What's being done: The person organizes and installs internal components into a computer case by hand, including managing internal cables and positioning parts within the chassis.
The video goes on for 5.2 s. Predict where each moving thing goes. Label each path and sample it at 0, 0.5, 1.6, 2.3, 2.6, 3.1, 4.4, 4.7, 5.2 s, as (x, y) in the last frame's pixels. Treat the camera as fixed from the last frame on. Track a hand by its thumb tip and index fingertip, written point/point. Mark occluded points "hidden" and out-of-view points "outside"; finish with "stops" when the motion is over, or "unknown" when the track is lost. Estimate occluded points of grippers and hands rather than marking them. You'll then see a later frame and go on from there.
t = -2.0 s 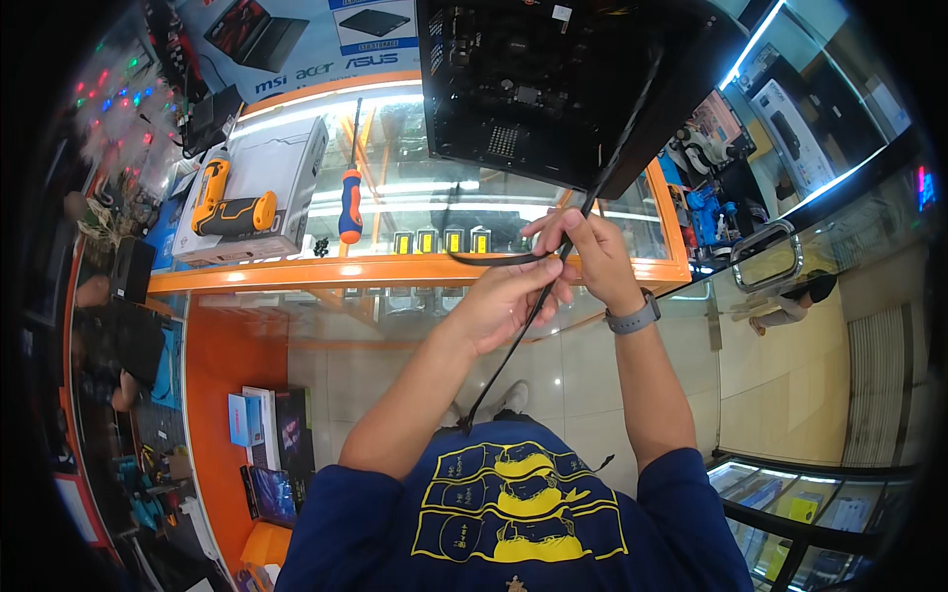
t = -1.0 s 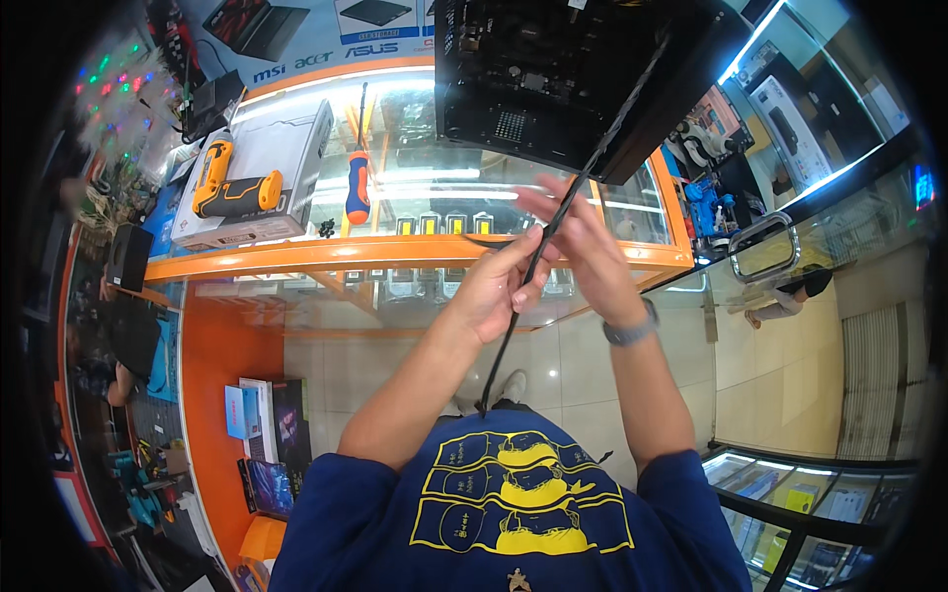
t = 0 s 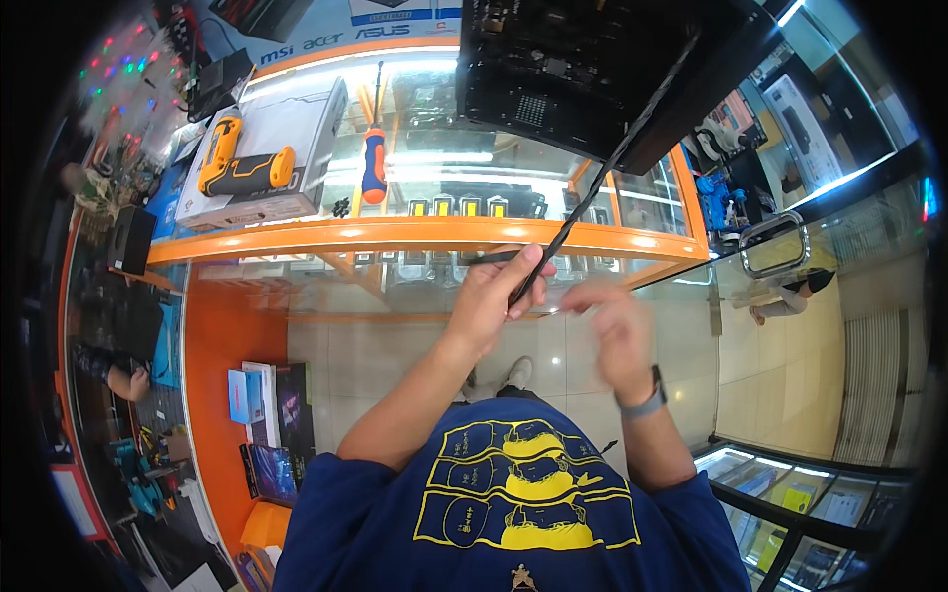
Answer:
black front-panel cable bundle: (560, 240) (570, 262) (555, 262) (563, 260) (550, 227) (617, 181) (596, 136) stops
black computer case: (590, 67) (590, 67) (590, 67) (590, 67) (590, 67) (592, 63) (543, 79) stops
left hand: (532, 251)/(544, 264) (529, 297)/(540, 309) (535, 275)/(546, 305) (503, 314)/(503, 296) (490, 296)/(482, 285) (573, 234)/(557, 229) (584, 129)/(586, 124) (586, 126)/(579, 134) (595, 136)/(590, 133)
right hand: (589, 309)/(566, 300) (551, 306)/(555, 297) (547, 269)/(522, 267) (500, 341)/(501, 349) (642, 228)/(634, 228) (655, 130)/(679, 105) (649, 164)/(644, 151) (612, 144)/(608, 133) (617, 149)/(602, 126)

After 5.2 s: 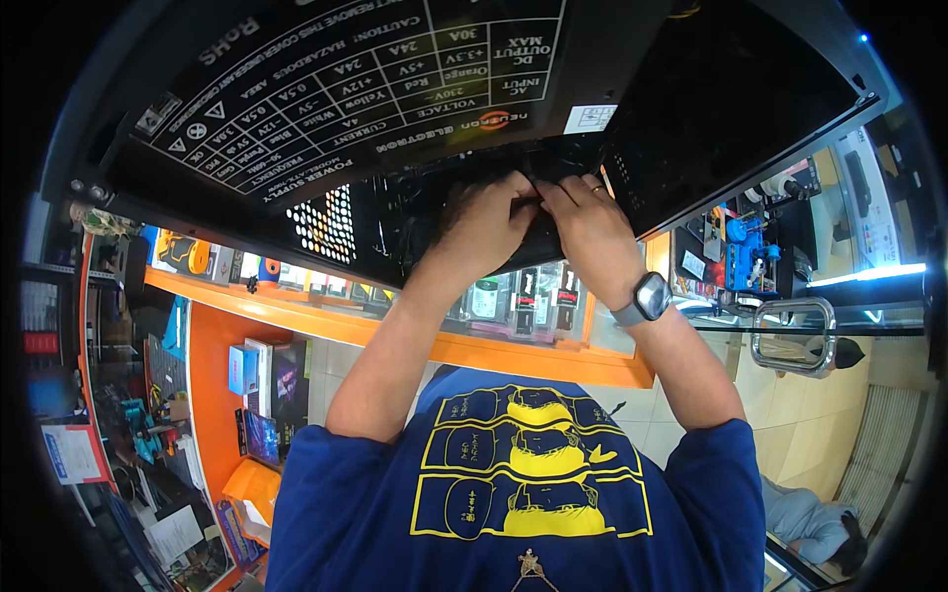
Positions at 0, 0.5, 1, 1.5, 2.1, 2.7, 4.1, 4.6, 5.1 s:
black front-panel cable bundle: (536, 189) (553, 189) (545, 181) (552, 187) (538, 191) (555, 190) (532, 171) (529, 177) (534, 162)
left hand: (531, 200)/(528, 194) (539, 194)/(537, 187) (533, 190)/(532, 175) (549, 204)/(546, 195) (546, 192)/(538, 173) (548, 182)/(539, 192) (534, 181)/(530, 162) (522, 185)/(524, 170) (525, 159)/(514, 161)
right hand: (565, 216)/(547, 185) (567, 208)/(569, 190) (561, 198)/(556, 186) (558, 170)/(566, 165) (563, 208)/(549, 183) (562, 204)/(571, 186) (541, 179)/(540, 169) (539, 182)/(541, 173) (539, 171)/(542, 166)

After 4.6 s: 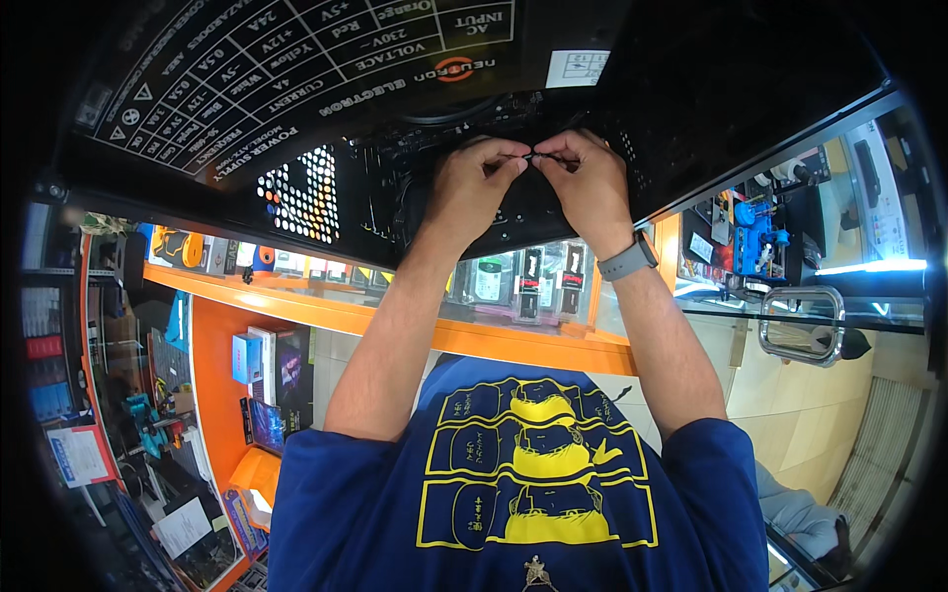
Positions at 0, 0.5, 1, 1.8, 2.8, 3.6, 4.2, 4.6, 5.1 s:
black front-panel cable bundle: (530, 155) (535, 140) (541, 138) (550, 135) (549, 137) (531, 138) (544, 134) (549, 130) (553, 127)
left hand: (523, 163)/(525, 147) (525, 137)/(514, 139) (526, 220)/(528, 186) (547, 244)/(540, 187) (551, 143)/(538, 136) (526, 130)/(520, 136) (529, 231)/(523, 213) (531, 233)/(532, 217) (533, 236)/(534, 219)
right hand: (541, 160)/(542, 150) (540, 149)/(544, 144) (539, 135)/(550, 133) (547, 130)/(558, 128) (546, 143)/(551, 133) (542, 146)/(543, 138) (546, 134)/(553, 132) (545, 132)/(558, 130) (548, 130)/(561, 127)

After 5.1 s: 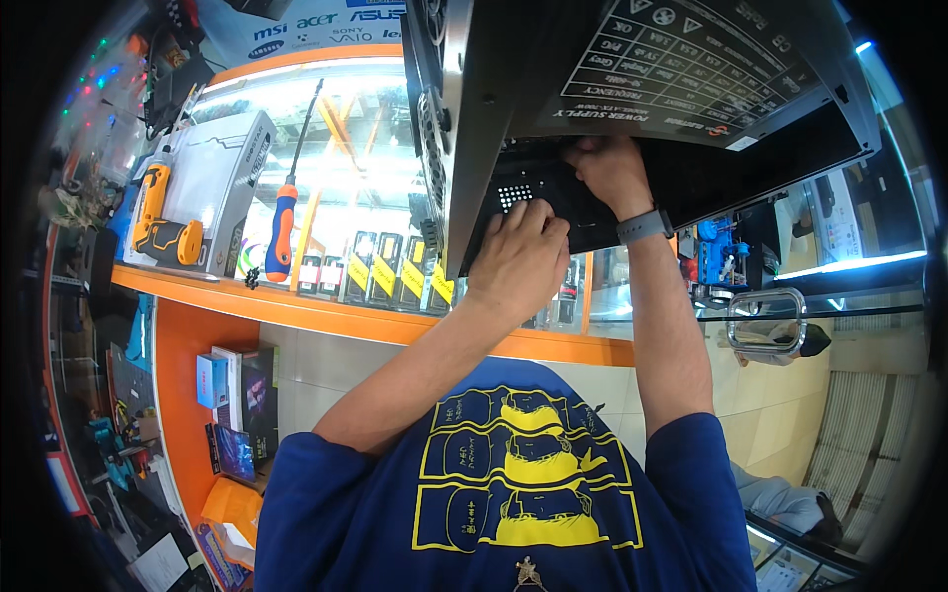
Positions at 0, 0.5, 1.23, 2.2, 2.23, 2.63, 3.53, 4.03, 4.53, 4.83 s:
black front-panel cable bundle: (569, 149) (565, 151) (567, 150) (572, 174) (571, 171) (565, 162) (548, 160) (546, 159) (561, 152) (562, 150)
left hand: (560, 248)/(560, 232) (554, 265)/(573, 248) (553, 262)/(572, 250) (564, 179)/(562, 161) (565, 176)/(563, 159) (562, 157)/(556, 151) (540, 154)/(538, 157) (537, 153)/(530, 161) (553, 203)/(546, 198) (554, 241)/(550, 234)
right hand: (566, 152)/(574, 150) (563, 152)/(568, 154) (564, 153)/(564, 152) (572, 182)/(579, 167) (572, 181)/(578, 168) (573, 169)/(574, 161) (560, 168)/(565, 157) (559, 167)/(559, 157) (562, 156)/(563, 149) (565, 156)/(565, 145)

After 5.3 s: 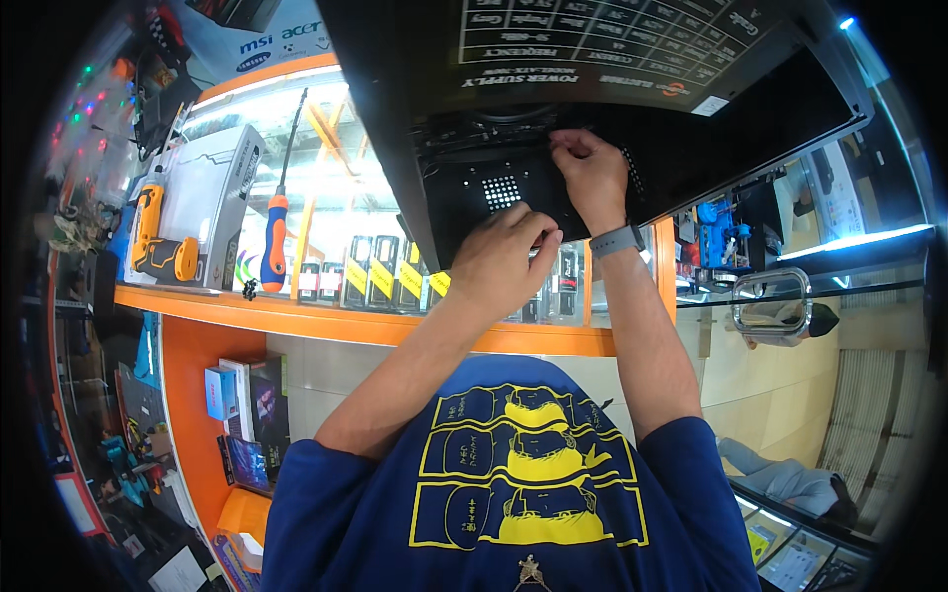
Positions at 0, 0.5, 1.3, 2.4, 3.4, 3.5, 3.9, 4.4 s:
left hand: (553, 239)/(548, 234) (554, 242)/(550, 236) (551, 243)/(549, 237) (555, 244)/(550, 237) (567, 251)/(562, 243) (572, 250)/(566, 241) stops
right hand: (555, 145)/(556, 137) (556, 142)/(558, 135) (556, 145)/(560, 145) (561, 146)/(559, 139) (583, 147)/(579, 141) (591, 150)/(592, 143) (586, 137)/(586, 123) (586, 137)/(583, 126)

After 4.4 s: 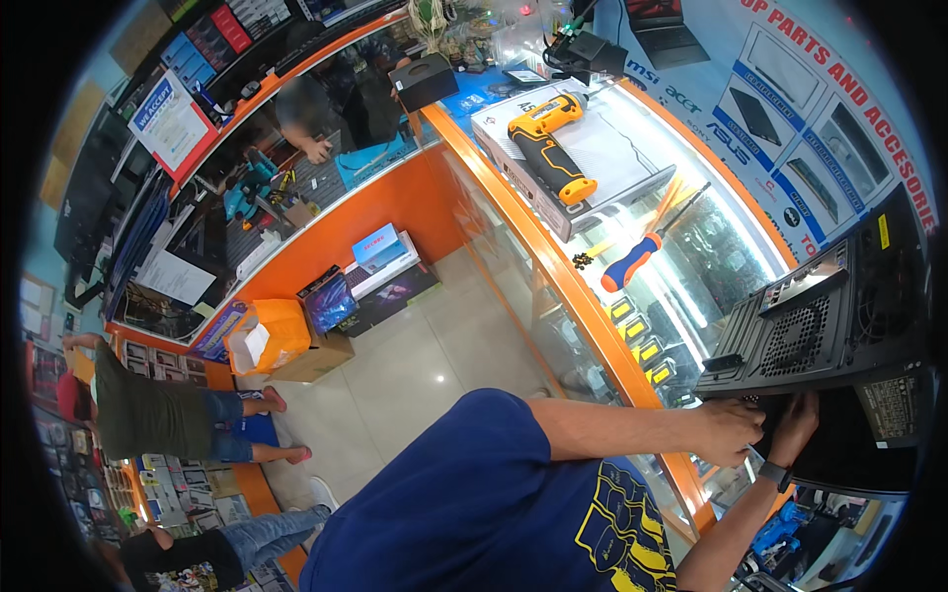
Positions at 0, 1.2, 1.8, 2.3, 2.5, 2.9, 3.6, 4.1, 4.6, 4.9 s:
left hand: (739, 456)/(740, 444) (766, 403)/(780, 379) (766, 378)/(767, 370) (768, 375)/(767, 370) (778, 374)/(769, 371) (777, 407)/(774, 391) (730, 439)/(739, 431) stops
right hand: (799, 393)/(803, 384) (788, 404)/(793, 382) (787, 404)/(792, 382) (781, 398)/(786, 385) (777, 388)/(782, 381) (788, 385)/(790, 382) (781, 379)/(783, 373) (782, 379)/(787, 376) (784, 386)/(785, 378) (787, 386)/(788, 378)

